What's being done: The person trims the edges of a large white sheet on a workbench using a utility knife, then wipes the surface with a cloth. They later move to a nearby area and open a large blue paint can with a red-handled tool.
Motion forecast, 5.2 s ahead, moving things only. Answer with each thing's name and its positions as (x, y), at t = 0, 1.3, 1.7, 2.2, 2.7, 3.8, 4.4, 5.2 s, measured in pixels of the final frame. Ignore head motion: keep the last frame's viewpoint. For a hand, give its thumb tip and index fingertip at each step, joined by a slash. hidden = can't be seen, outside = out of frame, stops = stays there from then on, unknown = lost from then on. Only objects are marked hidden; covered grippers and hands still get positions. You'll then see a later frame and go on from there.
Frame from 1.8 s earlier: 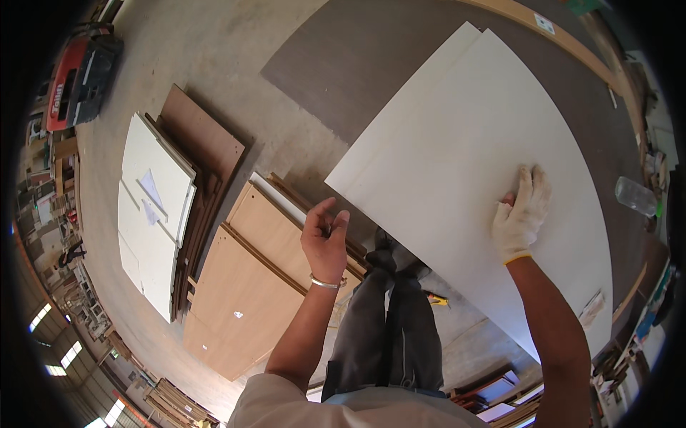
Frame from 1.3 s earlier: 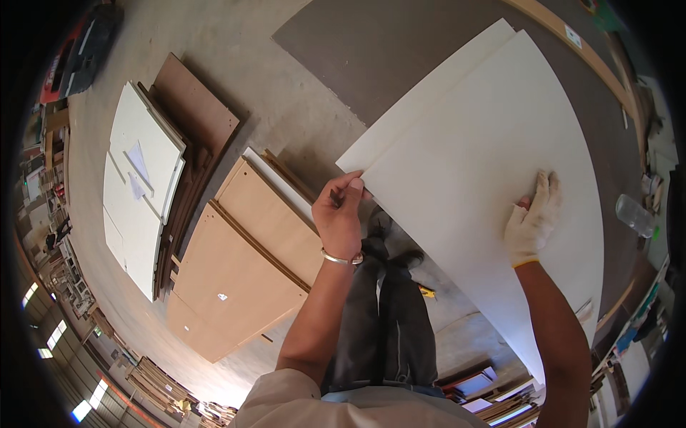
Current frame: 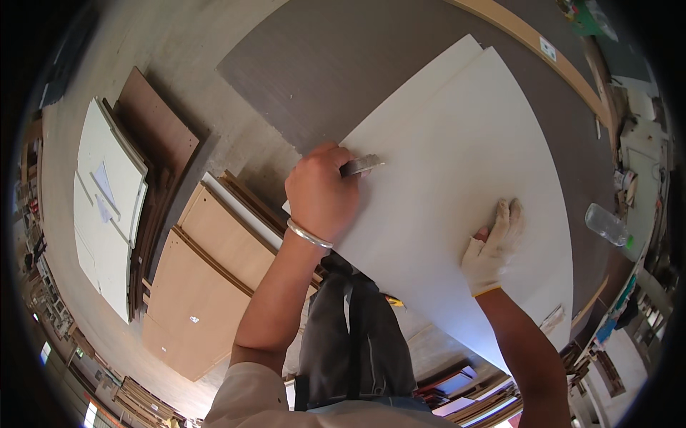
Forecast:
small metal utility knife: (359, 166) (457, 35) (459, 38) (434, 49) (425, 58) (312, 170) (279, 192) (295, 217)
left hand: (355, 171)/(352, 164) (458, 28)/(446, 29) (459, 31)/(450, 30) (432, 39)/(426, 41) (421, 48)/(417, 52) (305, 165)/(297, 166) (277, 194)/(269, 205) (293, 215)/(285, 220)
right hand: (485, 235)/(504, 200) (477, 237)/(501, 205) (477, 238)/(500, 204) (478, 237)/(501, 205) (478, 237)/(501, 204) (486, 226)/(504, 198) (490, 222)/(505, 196) (488, 221)/(505, 196)

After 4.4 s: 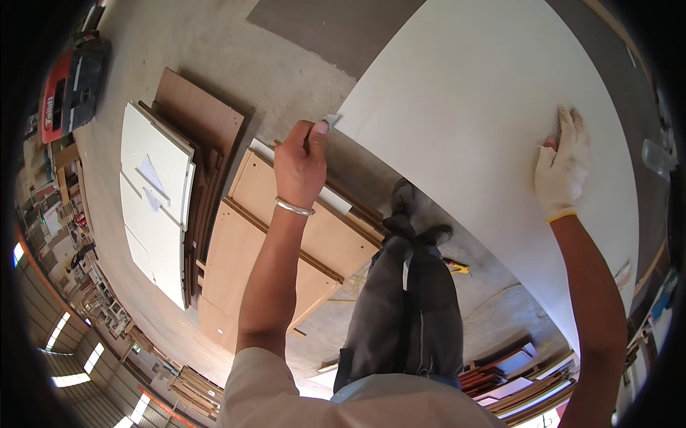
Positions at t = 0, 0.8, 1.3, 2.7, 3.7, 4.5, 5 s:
small metal utility knife: (327, 123) (347, 148) (331, 125) (372, 162) (469, 234) (500, 264) (526, 292)
left hand: (325, 124)/(318, 140) (345, 144)/(337, 154) (335, 126)/(330, 135) (372, 157)/(363, 171) (472, 231)/(461, 234) (503, 265)/(495, 263) (528, 293)/(521, 293)
right hand: (554, 142)/(562, 108) (551, 140)/(562, 108) (550, 141)/(562, 107) (545, 137)/(560, 108) (542, 155)/(553, 132) (549, 319)/(564, 306) (501, 333)/(519, 321)

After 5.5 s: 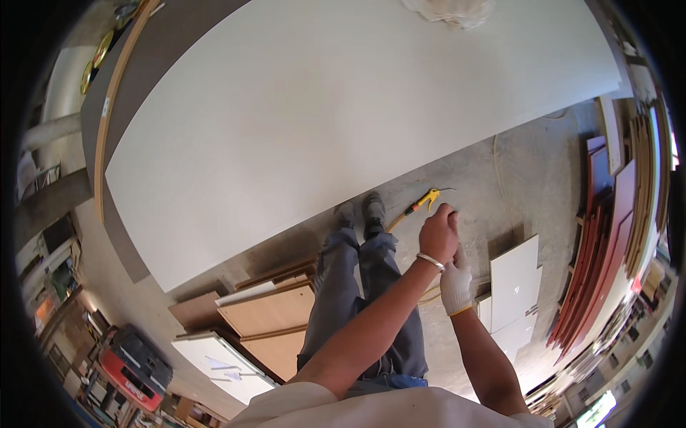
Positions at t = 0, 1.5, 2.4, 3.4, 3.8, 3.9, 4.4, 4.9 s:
small metal utility knife: hidden (512, 198) (614, 97) (582, 99) (553, 107) (536, 110) (466, 137) (352, 211)
left hand: (455, 213)/(450, 219) (463, 202)/(484, 179) (547, 71)/(547, 48) (544, 68)/(549, 47) (544, 67)/(549, 46) (545, 66)/(547, 48) (343, 115)/(351, 83) (343, 120)/(343, 84)
right hand: (443, 257)/(445, 240) (512, 202)/(512, 197) (616, 99)/(613, 98) (585, 107)/(582, 104) (558, 119)/(554, 113) (541, 125)/(538, 117) (473, 157)/(472, 147) (364, 227)/(363, 220)

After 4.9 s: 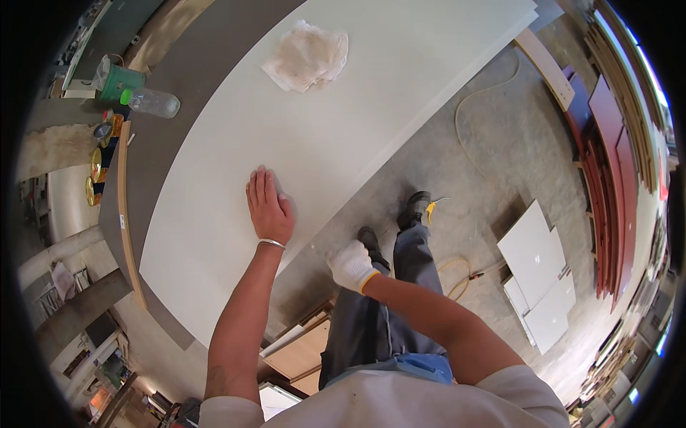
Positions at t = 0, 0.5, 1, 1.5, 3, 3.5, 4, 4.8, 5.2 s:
small metal utility knife: (324, 254) (418, 230) (455, 173) (456, 121) (454, 81) (472, 67) (399, 136) (367, 165) (377, 156)
left hand: (280, 195)/(269, 170) (397, 199)/(399, 165) (424, 184)/(433, 153) (422, 162)/(420, 129) (254, 184)/(237, 169) (257, 184)/(240, 167) (260, 177)/(243, 161) (270, 167)/(248, 156) (271, 164)/(250, 155)
right hand: (337, 263)/(336, 257) (418, 234)/(420, 233) (456, 177)/(449, 170) (460, 128)/(454, 128) (461, 89)/(458, 81) (475, 73)/(472, 68) (407, 143)/(410, 139) (376, 172)/(376, 166) (380, 163)/(383, 158)

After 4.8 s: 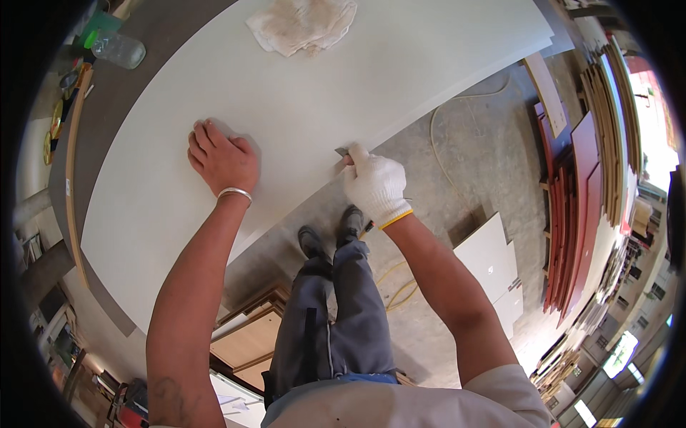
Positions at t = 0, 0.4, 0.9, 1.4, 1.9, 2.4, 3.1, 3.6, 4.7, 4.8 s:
small metal utility knife: (344, 153) (358, 145) (332, 163) (232, 254) (199, 290) (271, 298) (316, 280) (312, 287) (341, 274) (346, 280)
left hand: (231, 137)/(208, 121) (233, 133)/(210, 120) (212, 158)/(206, 131) (142, 227)/(127, 226) (142, 226)/(134, 228) (142, 224)/(129, 222) (233, 288)/(196, 287) (242, 297)/(220, 276) (180, 314)/(168, 312) (174, 319)/(159, 320)
right hand: (353, 163)/(354, 156) (360, 154)/(364, 148) (336, 173)/(339, 168) (237, 269)/(240, 264) (205, 302)/(206, 296) (281, 300)/(278, 297) (329, 277)/(331, 278) (327, 280)/(322, 283) (349, 269)/(346, 268) (354, 273)/(349, 273)

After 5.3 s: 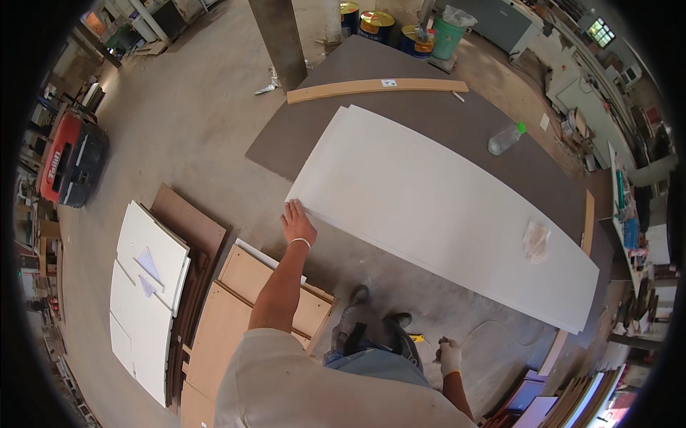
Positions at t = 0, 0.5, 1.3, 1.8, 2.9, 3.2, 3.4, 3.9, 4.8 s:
small metal utility knife: (442, 342) (449, 327) (461, 236) (438, 121) (438, 121) (438, 121) (438, 121) (438, 121) hidden
clear plastic bottle with green cap: (506, 139) (506, 139) (506, 139) (506, 139) (493, 139) (456, 123) (414, 150) (324, 195) (148, 167)
left hand: (305, 223)/(295, 199) (317, 228)/(306, 201) (320, 274)/(320, 269) (341, 313)/(337, 312) (355, 303)/(352, 298) (348, 276)/(344, 268) (353, 205)/(345, 179) (330, 200)/(321, 178) (146, 167)/(157, 159)
right hand: (443, 344)/(440, 341) (448, 329)/(445, 326) (462, 246)/(460, 241) (450, 159)/(446, 160) (505, 130)/(505, 125) (496, 139)/(491, 120) (452, 148)/(450, 138) (347, 153)/(357, 164) (150, 126)/(151, 129)

